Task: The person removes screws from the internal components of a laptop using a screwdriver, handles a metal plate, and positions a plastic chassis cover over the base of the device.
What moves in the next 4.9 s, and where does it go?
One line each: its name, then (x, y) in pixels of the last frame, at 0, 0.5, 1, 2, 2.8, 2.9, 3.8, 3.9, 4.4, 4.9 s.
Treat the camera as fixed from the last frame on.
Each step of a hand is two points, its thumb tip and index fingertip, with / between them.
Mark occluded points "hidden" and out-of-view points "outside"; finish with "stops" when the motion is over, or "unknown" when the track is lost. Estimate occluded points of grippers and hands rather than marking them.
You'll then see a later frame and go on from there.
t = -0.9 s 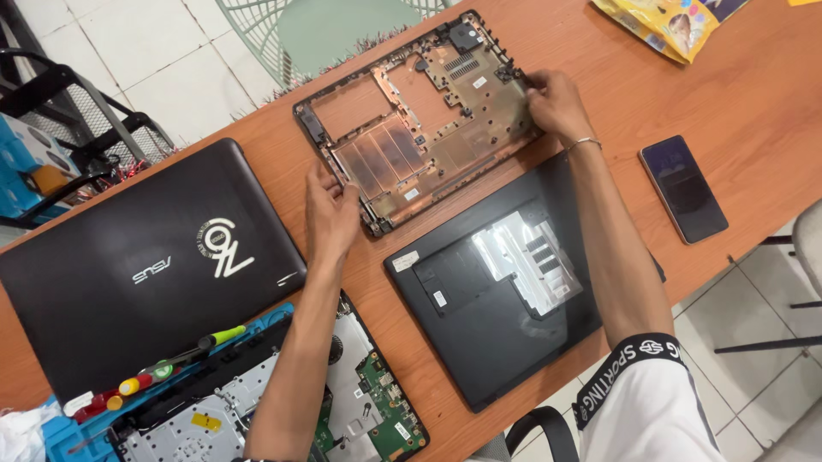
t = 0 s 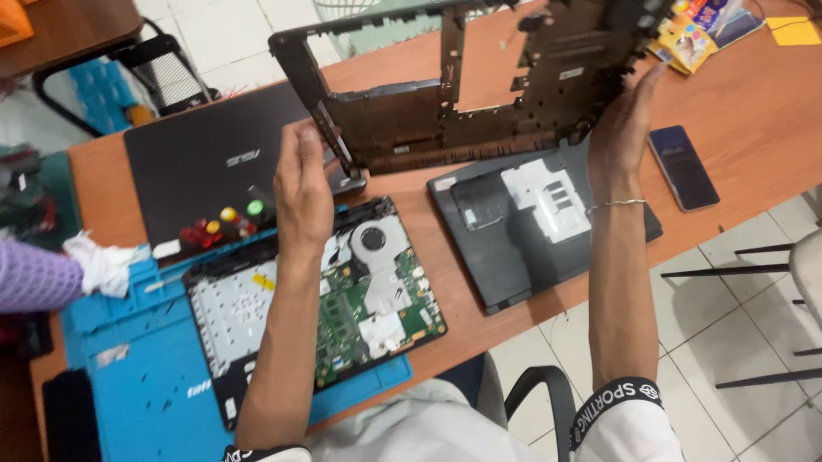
black laptop bottom cover: (469, 83) (426, 232) (322, 328) (302, 296) (301, 297) (298, 295) (295, 311) (294, 313) (285, 329) (255, 318)
left hand: (303, 130)/(329, 124) (137, 304)/(219, 251) (195, 409)/(194, 376) (201, 362)/(196, 345) (197, 355)/(202, 348) (194, 355)/(195, 347) (173, 381)/(177, 383) (171, 378)/(168, 384) (221, 282)/(221, 260) (164, 326)/(171, 304)
right hand: (663, 75)/(624, 44) (613, 173)/(553, 151) (432, 293)/(429, 199) (389, 251)/(390, 200) (394, 244)/(392, 200) (394, 241)/(392, 203) (390, 252)/(385, 216) (389, 254)/(384, 216) (368, 259)/(358, 214) (369, 193)/(319, 207)

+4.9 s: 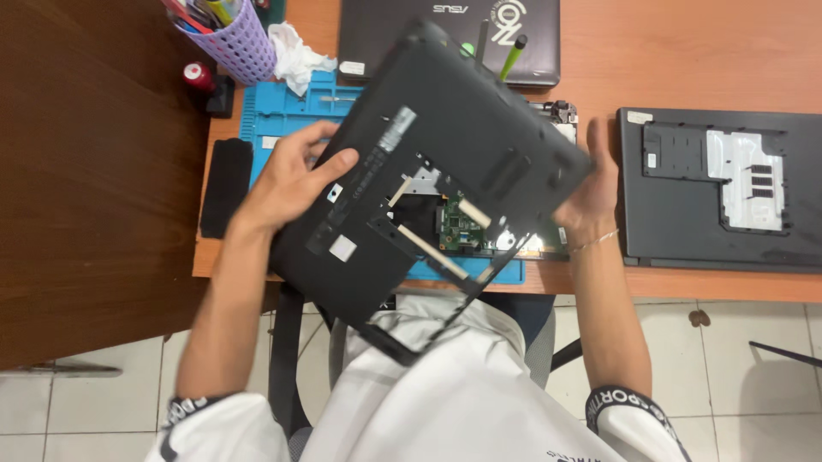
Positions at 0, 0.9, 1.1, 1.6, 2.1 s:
black laptop bottom cover: (424, 193) (448, 235) (453, 232) (443, 216) (455, 198)
left hand: (355, 158)/(358, 141) (370, 151)/(364, 139) (377, 167)/(374, 166) (330, 199)/(325, 191) (345, 202)/(338, 196)
right hand: (601, 119)/(527, 112) (522, 180)/(492, 183) (530, 173)/(487, 178) (604, 176)/(556, 173) (563, 209)/(572, 187)

